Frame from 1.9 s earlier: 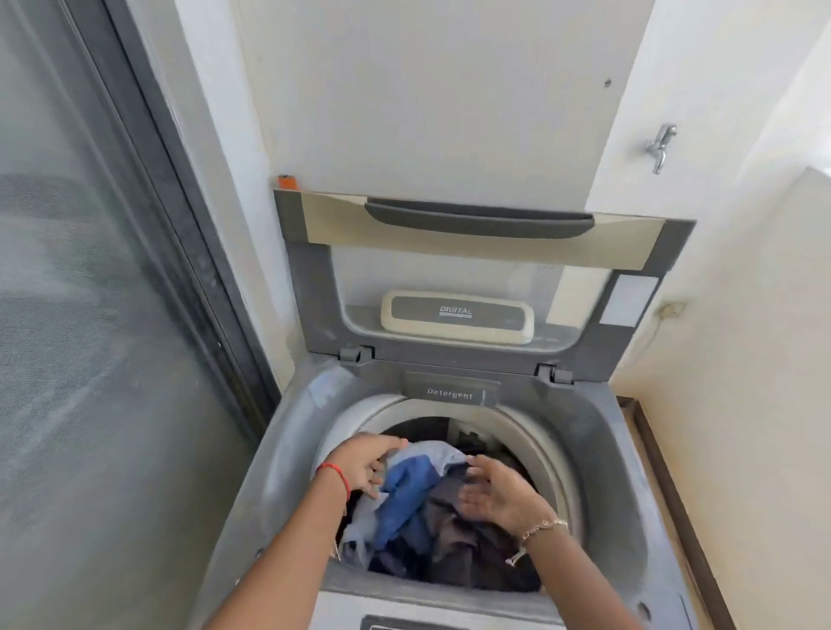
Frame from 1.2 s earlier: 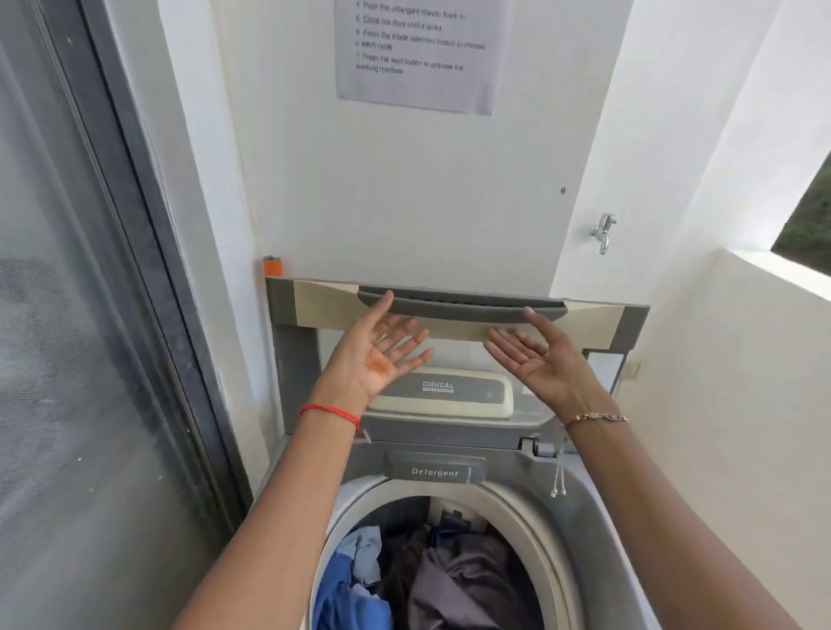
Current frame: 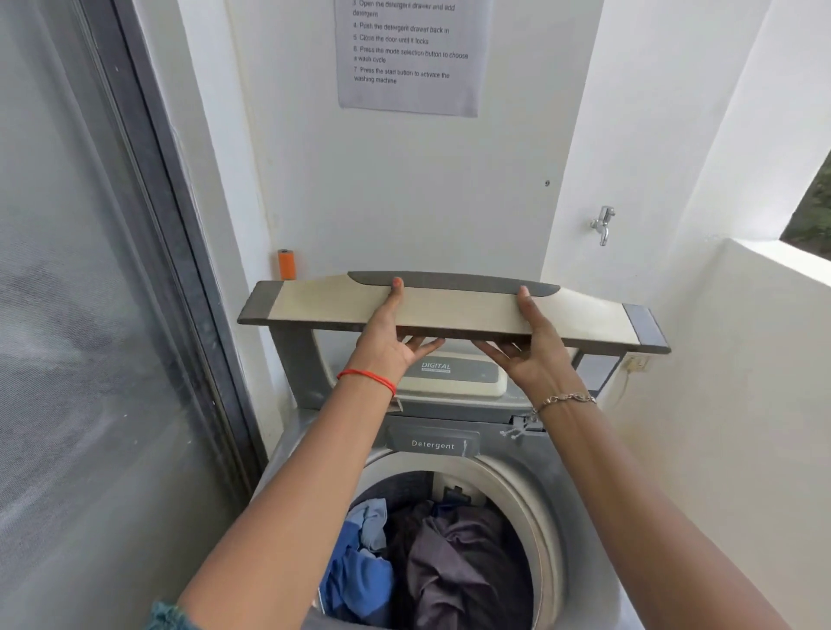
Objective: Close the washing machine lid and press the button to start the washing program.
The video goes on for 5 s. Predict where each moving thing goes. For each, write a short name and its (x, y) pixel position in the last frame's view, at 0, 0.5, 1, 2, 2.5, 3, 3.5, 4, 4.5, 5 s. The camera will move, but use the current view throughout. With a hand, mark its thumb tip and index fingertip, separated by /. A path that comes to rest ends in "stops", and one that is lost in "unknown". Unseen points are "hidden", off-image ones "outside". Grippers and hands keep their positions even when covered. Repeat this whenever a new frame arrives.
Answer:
grey and cream washing machine lid with glass window: (448, 353) (444, 472) (432, 500) stops
left hand: (413, 277)/(415, 302) (397, 513)/(388, 515) (413, 582)/(393, 590) (456, 580)/(445, 590) (458, 586)/(457, 571) stops
right hand: (507, 291)/(504, 307) (510, 533)/(515, 532) (501, 608)/(501, 613) (523, 616)/(516, 615) (522, 622)/(516, 619) outside outside outside outside outside

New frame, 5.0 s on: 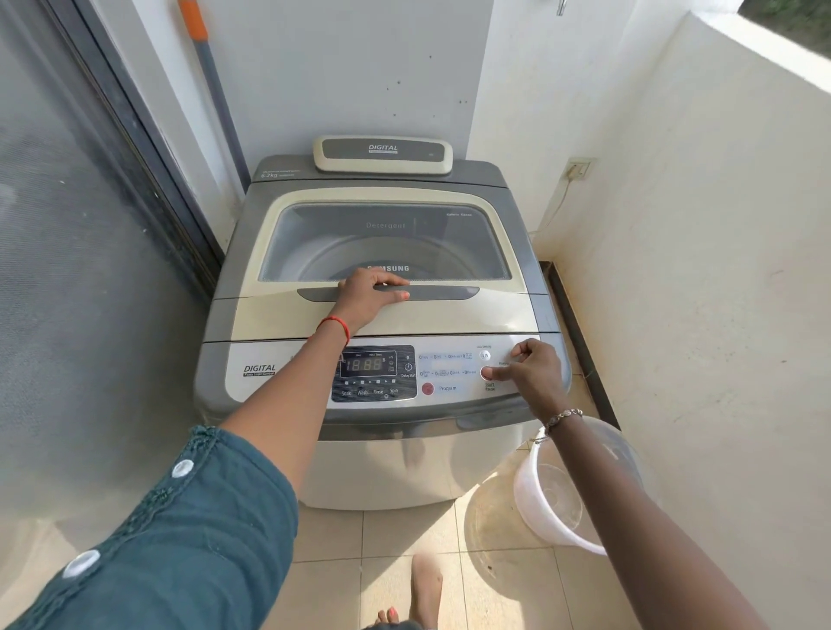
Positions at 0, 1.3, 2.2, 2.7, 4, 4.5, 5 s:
left hand: (411, 293)/(408, 284) (408, 292)/(408, 282) (412, 291)/(413, 281) (414, 288)/(417, 275) (409, 301)/(383, 300) (408, 295)/(383, 284) (408, 294)/(383, 288)
right hand: (482, 377)/(513, 355) (481, 378)/(514, 359) (481, 374)/(518, 349) (459, 329)/(475, 323) (430, 263)/(428, 279) (433, 276)/(432, 282) (436, 285)/(435, 284)

